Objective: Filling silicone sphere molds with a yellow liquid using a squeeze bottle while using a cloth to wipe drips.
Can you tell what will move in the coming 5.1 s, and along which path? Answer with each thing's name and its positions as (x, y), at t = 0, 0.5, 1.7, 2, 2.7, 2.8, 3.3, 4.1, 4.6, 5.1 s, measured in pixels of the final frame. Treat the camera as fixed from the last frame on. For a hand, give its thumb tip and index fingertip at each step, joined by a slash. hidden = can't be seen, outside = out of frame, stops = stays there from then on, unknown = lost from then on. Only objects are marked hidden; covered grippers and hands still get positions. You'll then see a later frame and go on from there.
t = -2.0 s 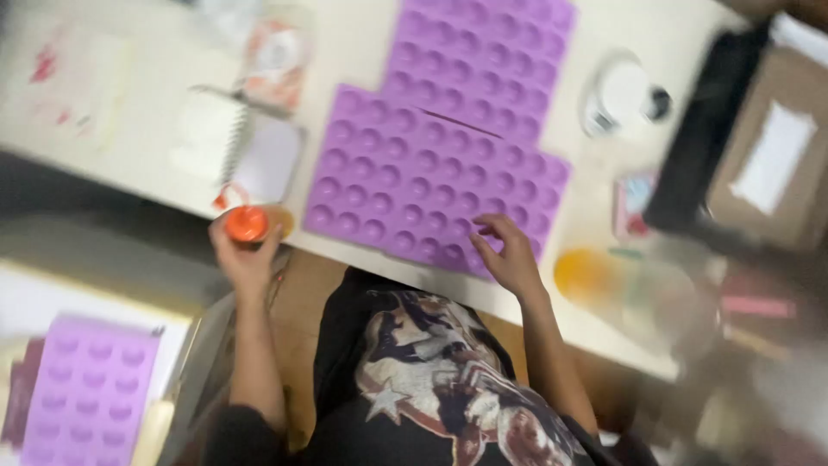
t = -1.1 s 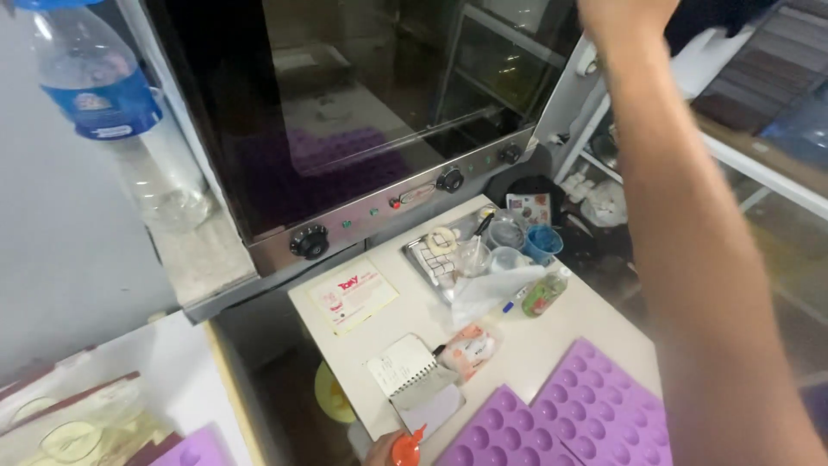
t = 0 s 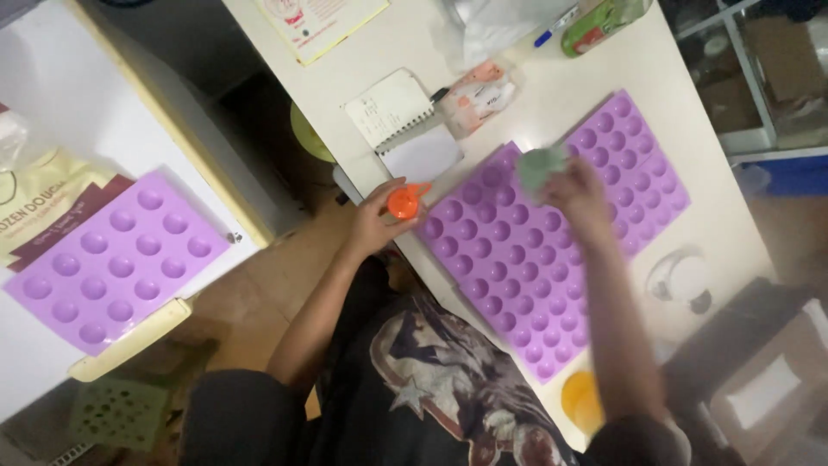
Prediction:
squeeze bottle with orange cap: (404, 206) (403, 198) (500, 239) (499, 256) (498, 278) (504, 285) (563, 362) (557, 363) (540, 353) (540, 346)
green cloth: (541, 170) (455, 200) (499, 272) (497, 297) (497, 319) (499, 326) (544, 381) (539, 371) (535, 365) (537, 357)
left hand: (417, 220)/(407, 183) (423, 220)/(412, 171) (498, 270)/(498, 209) (510, 295)/(515, 233) (482, 310)/(483, 209) (478, 326)/(489, 232) (528, 384)/(539, 349) (586, 345)/(602, 336) (545, 329)/(553, 333) (555, 318)/(560, 325)
right hand: (531, 178)/(528, 166) (466, 266)/(470, 260) (463, 277)/(488, 205) (472, 269)/(493, 218) (464, 300)/(506, 246) (463, 289)/(511, 250) (527, 357)/(559, 349) (528, 366)/(553, 362) (524, 371)/(549, 372) (532, 365)/(553, 373)

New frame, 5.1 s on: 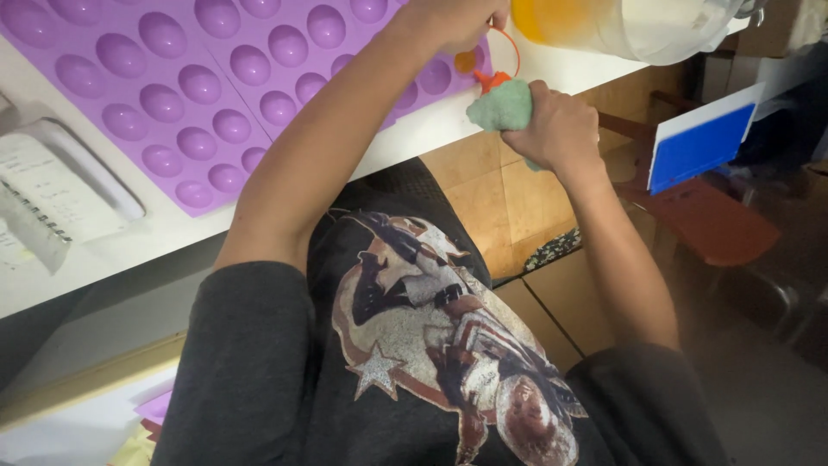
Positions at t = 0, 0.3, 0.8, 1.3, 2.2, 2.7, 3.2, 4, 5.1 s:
squeeze bottle with orange cap: (495, 87) (497, 83) (497, 81) (479, 87) (479, 86) (482, 86) (481, 85) (449, 91) (451, 88)
green cloth: (502, 107) (504, 105) (503, 103) (487, 110) (486, 110) (488, 109) (489, 109) (459, 112) (460, 110)
left hand: (482, 27)/(497, 23) (474, 33)/(496, 25) (476, 30)/(496, 21) (454, 45)/(475, 31) (452, 37)/(471, 27) (452, 38)/(472, 26) (455, 37)/(469, 30) (415, 44)/(438, 33) (421, 40)/(441, 31)
right hand: (501, 126)/(538, 98) (507, 126)/(538, 99) (509, 128)/(539, 100) (496, 133)/(522, 103) (496, 131)/(524, 105) (500, 130)/(525, 105) (498, 129)/(525, 105) (473, 132)/(500, 105) (474, 133)/(499, 108)

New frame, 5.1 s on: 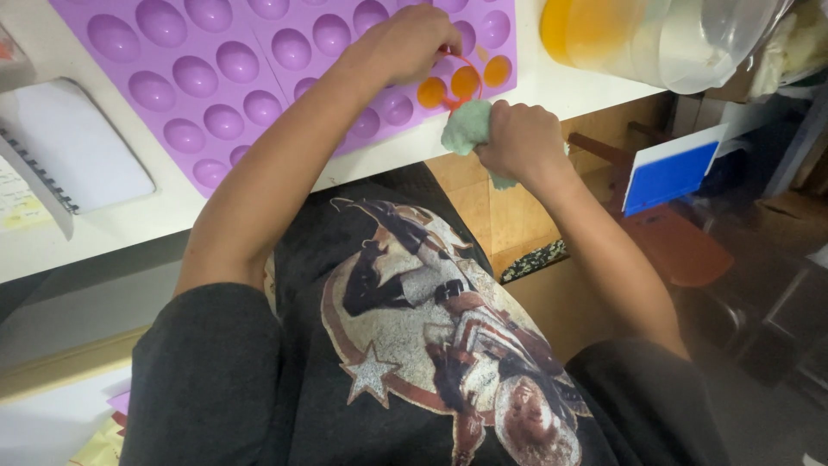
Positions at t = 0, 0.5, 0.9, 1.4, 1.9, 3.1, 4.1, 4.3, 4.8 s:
squeeze bottle with orange cap: (462, 106) (460, 73) (460, 76) (462, 76) (477, 72) (495, 74) (519, 67) stops
green cloth: (468, 127) (468, 96) (470, 99) (474, 98) (489, 91) (507, 93) (528, 90) stops
right hand: (481, 150)/(506, 128) (498, 115)/(507, 89) (505, 115)/(512, 89) (507, 113)/(514, 90) (515, 109)/(524, 83) (538, 109)/(545, 92) (556, 114)/(563, 98) stops

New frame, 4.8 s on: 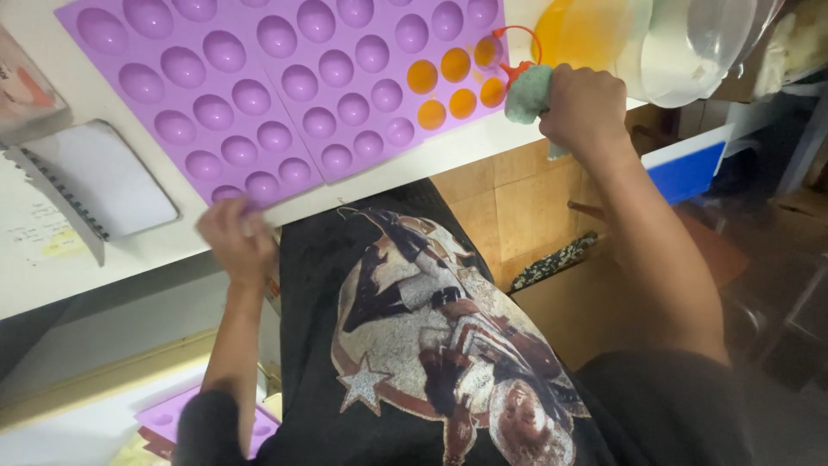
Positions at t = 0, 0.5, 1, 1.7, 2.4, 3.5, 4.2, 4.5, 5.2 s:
squeeze bottle with orange cap: (520, 73) (517, 76) (522, 74) (516, 40) (523, 36) (486, 36) (493, 40) (494, 40) (464, 42)
green cloth: (529, 95) (527, 97) (529, 96) (524, 62) (532, 59) (495, 58) (506, 60) (506, 60) (475, 64)
left hand: (259, 212)/(249, 198) (217, 205)/(192, 183) (220, 205)/(194, 183) (229, 208)/(200, 187) (232, 207)/(202, 187) stops
right hand: (556, 116)/(564, 100) (549, 118)/(562, 101) (556, 117)/(564, 104) (556, 83)/(562, 70) (564, 79)/(572, 65) (534, 75)/(534, 57) (543, 62)/(545, 54) (547, 65)/(547, 56) (517, 75)/(516, 58)

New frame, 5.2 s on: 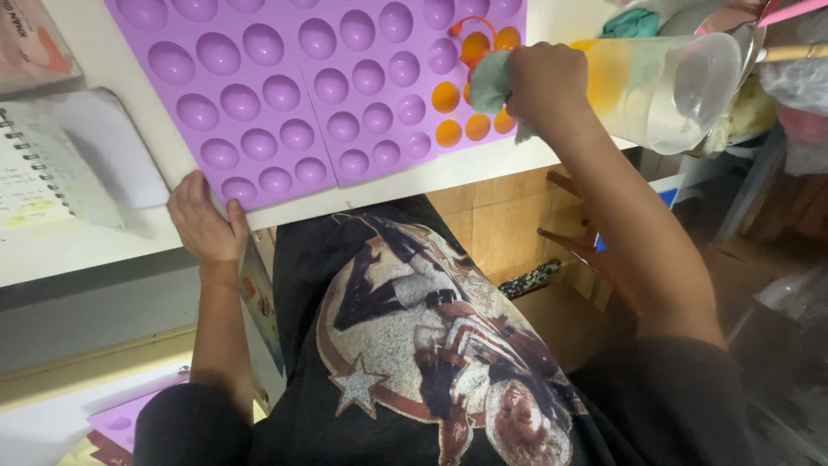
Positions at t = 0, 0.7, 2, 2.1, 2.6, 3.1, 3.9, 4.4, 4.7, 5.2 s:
squeeze bottle with orange cap: (481, 61) (481, 68) (477, 23) (475, 23) (481, 26) (483, 26) (512, 15) (517, 23) stops
green cloth: (489, 83) (490, 87) (488, 44) (487, 44) (490, 47) (492, 47) (523, 39) stops
right hand: (527, 97)/(528, 82) (530, 91)/(529, 85) (525, 64)/(528, 46) (528, 59)/(527, 45) (534, 49)/(531, 41) (535, 47)/(533, 39) (562, 46)/(562, 34) (568, 47)/(569, 37) stops

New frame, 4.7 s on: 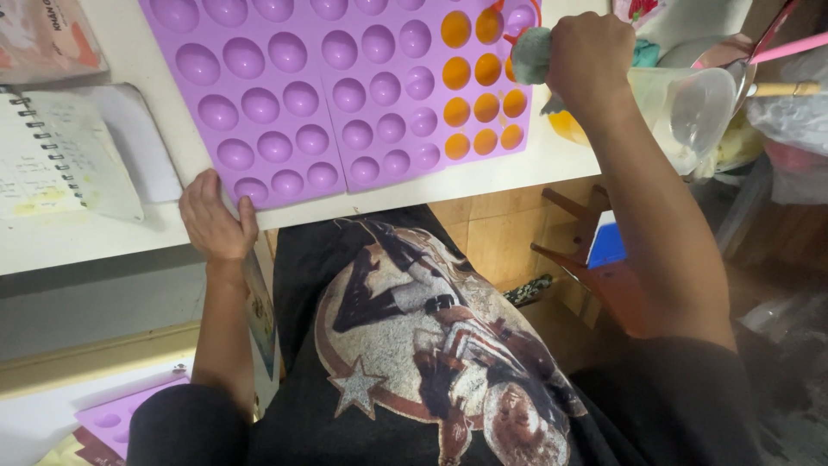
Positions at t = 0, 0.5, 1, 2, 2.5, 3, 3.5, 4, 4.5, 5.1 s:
squeeze bottle with orange cap: (521, 38) (521, 35) (535, 34) (546, 38) (543, 33) outside outside outside outside outside
green cloth: (532, 57) (532, 55) (550, 51) (560, 55) (559, 49) (557, 13) (564, 12) (569, 10) (540, 14) (534, 12)
right hand: (574, 62)/(572, 53) (574, 64)/(573, 55) (576, 73)/(592, 54) (596, 66)/(600, 52) (593, 63)/(604, 45) (590, 31)/(596, 4) (593, 18)/outside (599, 21)/(609, 2) (561, 32)/(573, 5) (562, 17)/(574, 3)

